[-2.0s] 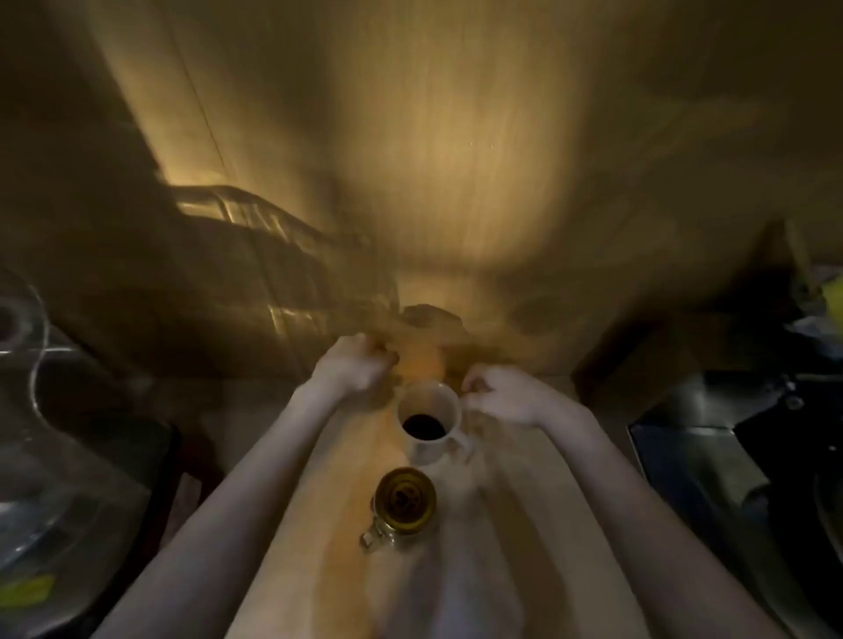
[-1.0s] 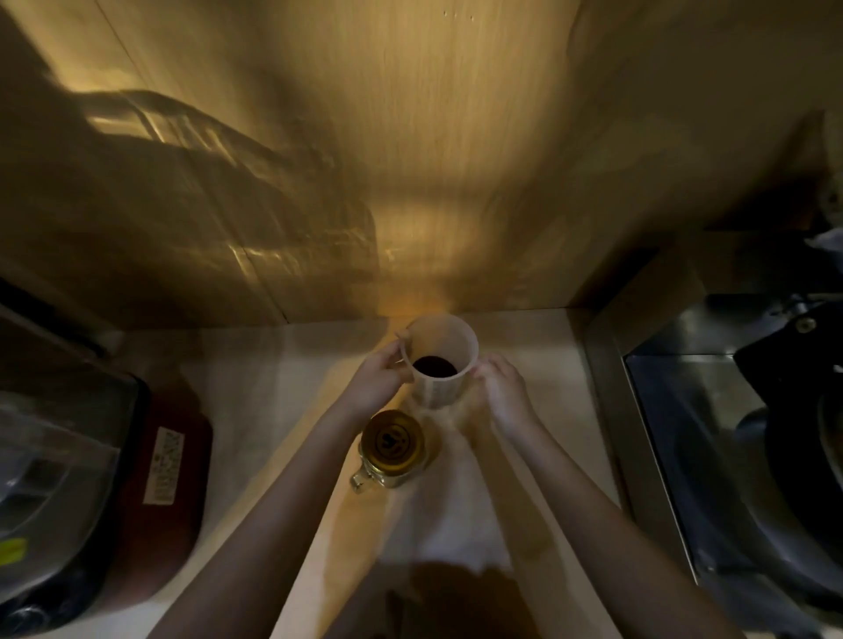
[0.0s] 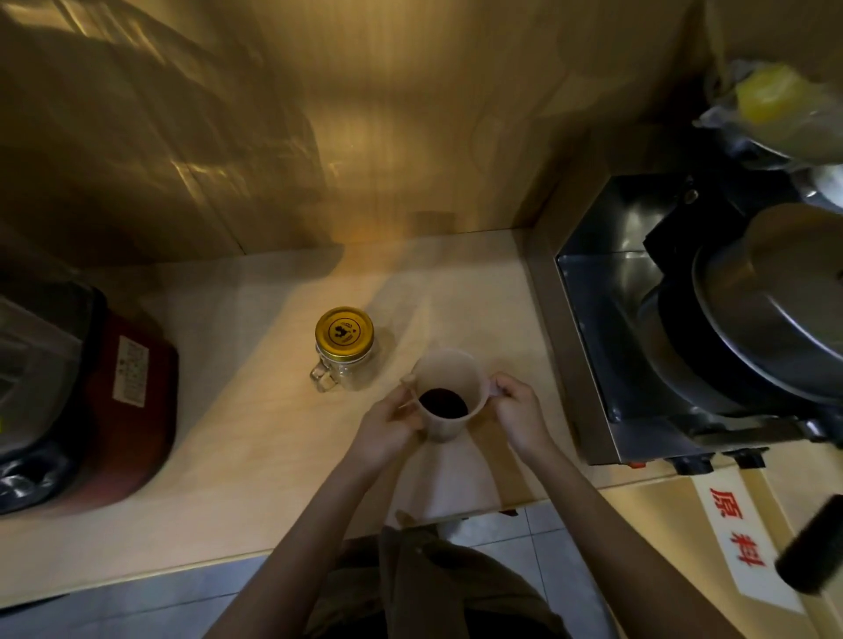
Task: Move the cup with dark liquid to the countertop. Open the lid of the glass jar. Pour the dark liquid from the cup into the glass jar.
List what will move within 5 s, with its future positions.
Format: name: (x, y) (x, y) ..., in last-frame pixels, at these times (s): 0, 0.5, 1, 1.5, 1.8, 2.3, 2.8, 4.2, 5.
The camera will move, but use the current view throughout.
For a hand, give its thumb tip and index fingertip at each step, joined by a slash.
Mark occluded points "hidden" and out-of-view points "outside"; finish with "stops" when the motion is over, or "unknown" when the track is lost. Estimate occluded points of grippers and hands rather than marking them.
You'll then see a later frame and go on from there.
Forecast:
translucent plastic measuring cup: (448, 393) (440, 400) (439, 403) (439, 403) (439, 403) (439, 403) (439, 403) (433, 391) (423, 326)
gold metal jar lid: (344, 332) (344, 332) (344, 332) (340, 331) (369, 296) (395, 320) (395, 335) stops
left hand: (426, 414)/(430, 380) (415, 411)/(424, 383) (326, 359)/(322, 341) (371, 372)/(337, 325) (370, 372)/(334, 323) (368, 373)/(330, 327) (371, 374)/(331, 327) (374, 374)/(325, 327) (310, 362)/(334, 384)
right hand: (491, 397)/(496, 404) (493, 402)/(478, 413) (377, 326)/(381, 289) (321, 356)/(332, 304) (353, 306)/(356, 279) (387, 352)/(396, 302) (401, 361)/(391, 308) (467, 374)/(473, 411) (452, 295)/(467, 335)

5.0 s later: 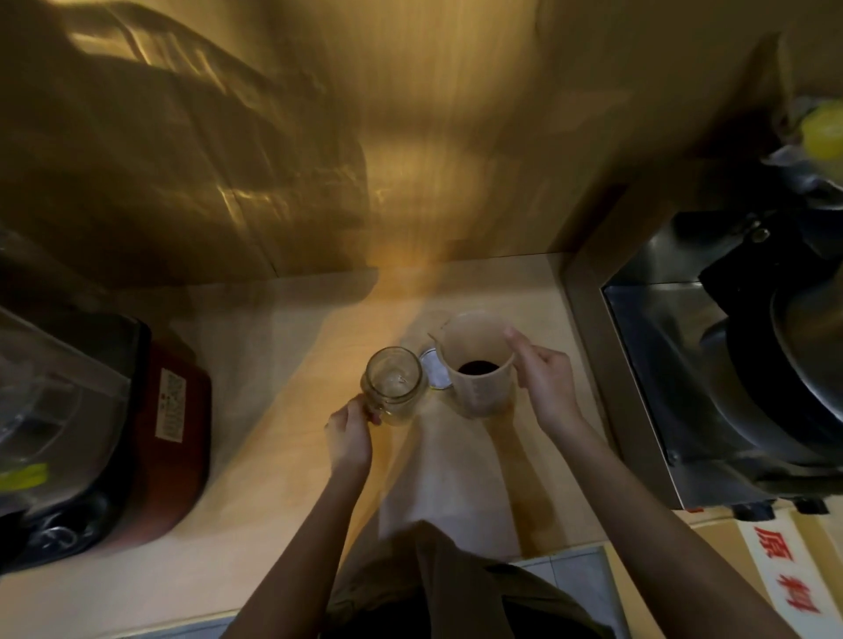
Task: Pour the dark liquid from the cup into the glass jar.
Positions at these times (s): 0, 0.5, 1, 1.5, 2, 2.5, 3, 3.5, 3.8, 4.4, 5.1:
translucent plastic measuring cup: (477, 362) (471, 324) (484, 284) (479, 253) (475, 229) (476, 202) (475, 188) (477, 180) (478, 178) (479, 166) (480, 160)
glass jar with handle: (394, 385) (386, 363) (379, 352) (399, 344) (413, 336) (418, 334) (420, 323) stops
left hand: (356, 397)/(380, 420) (340, 345)/(348, 381) (348, 290)/(347, 349) (346, 293)/(353, 344) (361, 294)/(384, 337) (358, 270)/(385, 332) (361, 268)/(394, 328) (361, 262)/(397, 322) (361, 267)/(394, 328) stops
right hand: (508, 331)/(525, 374) (504, 293)/(523, 340) (476, 208)/(525, 261) (468, 179)/(506, 217) (469, 147)/(500, 198) (453, 135)/(485, 184) (445, 123)/(484, 168) (444, 127)/(482, 166) (443, 126)/(480, 168) (441, 117)/(475, 158) (431, 128)/(469, 165)

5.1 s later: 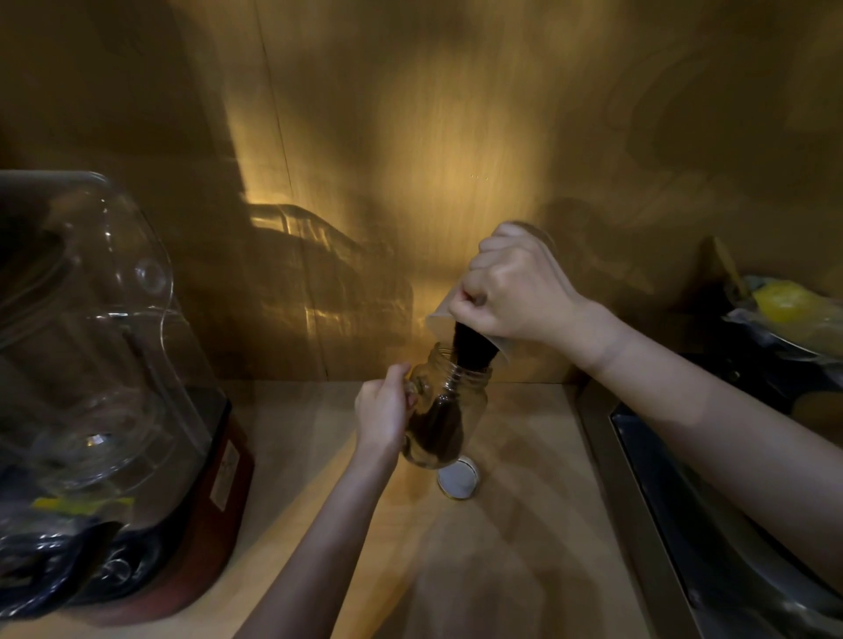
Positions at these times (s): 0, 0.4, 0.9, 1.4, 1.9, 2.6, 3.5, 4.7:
translucent plastic measuring cup: (489, 300) (487, 297) (482, 290) (484, 286) (488, 274) (490, 267) (489, 263) (478, 361)
glass jar with handle: (445, 407) (446, 406) (445, 405) (444, 401) (446, 398) (449, 398) (452, 395) (422, 446)
left hand: (404, 362)/(418, 409) (406, 361)/(423, 403) (404, 363)/(410, 400) (402, 354)/(406, 397) (402, 351)/(406, 386) (404, 352)/(409, 385) (405, 352)/(408, 380) (380, 411)/(386, 441)
right hand: (458, 281)/(481, 303) (455, 277)/(478, 299) (451, 272)/(476, 295) (450, 270)/(477, 293) (451, 266)/(476, 290) (451, 262)/(479, 289) (445, 267)/(479, 291) (503, 324)/(513, 356)

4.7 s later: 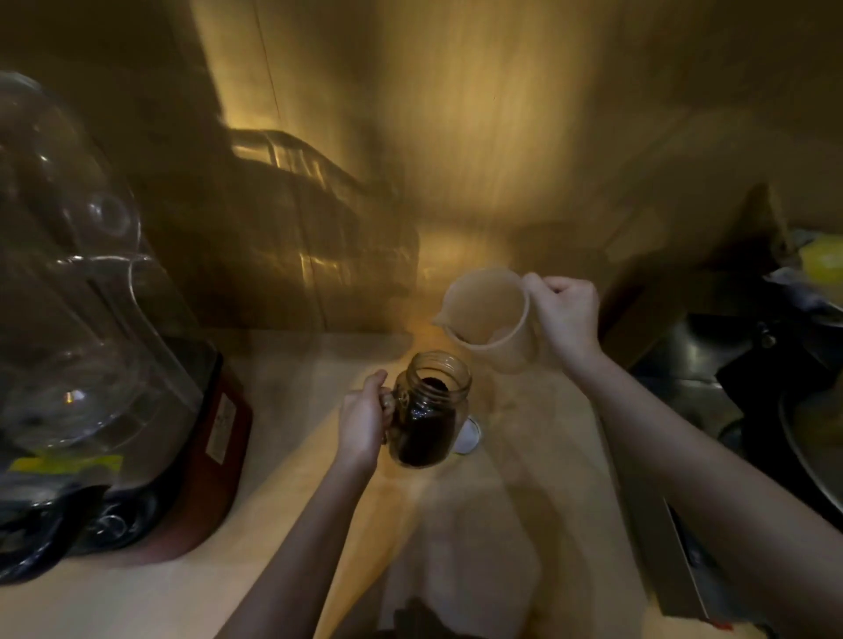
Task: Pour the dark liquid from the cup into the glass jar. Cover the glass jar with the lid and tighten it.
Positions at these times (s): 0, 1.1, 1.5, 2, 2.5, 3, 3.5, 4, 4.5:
translucent plastic measuring cup: (491, 319) (435, 355) stops
glass jar with handle: (428, 410) (414, 445) (414, 452) (414, 448) (412, 450) (400, 451) (403, 449) stops
gold metal jar lid: (466, 435) (466, 435) (457, 428) (462, 429) (439, 424) (406, 441) (409, 437) stops
left hand: (383, 370)/(390, 403) (378, 429)/(376, 455) (377, 432)/(382, 455) (370, 432)/(373, 421) (426, 477)/(406, 418) stops
right hand: (522, 279)/(531, 315) (479, 356)/(466, 367) (442, 441)/(468, 410) (451, 457)/(459, 402) (435, 462)/(416, 378) (406, 474)/(394, 416) (400, 461)/(404, 412) (381, 445)/(412, 404) (402, 416)/(450, 429)

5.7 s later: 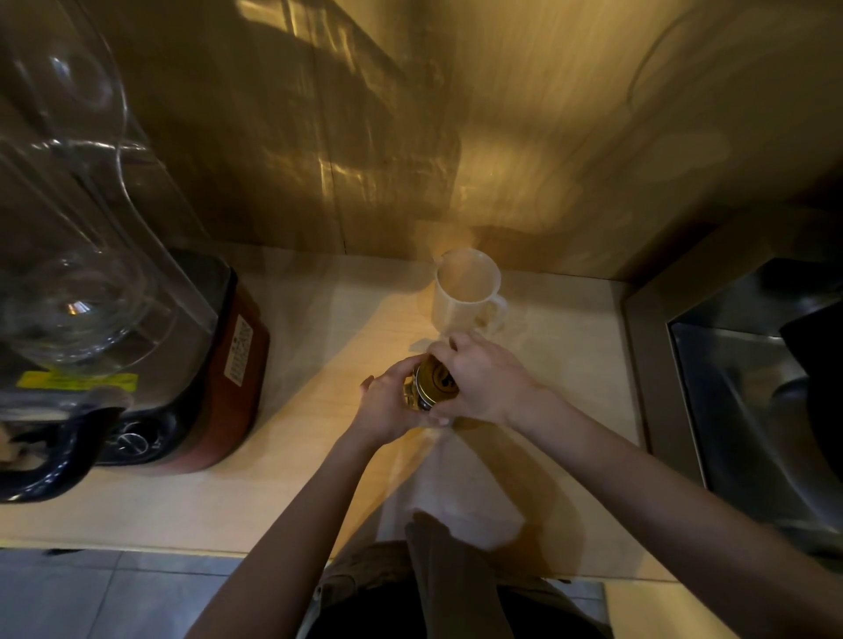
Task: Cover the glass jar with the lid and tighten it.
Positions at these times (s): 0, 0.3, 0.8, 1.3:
right hand: (431, 411)/(430, 349) (450, 398)/(478, 367) (446, 399)/(453, 346) (438, 416)/(439, 350)

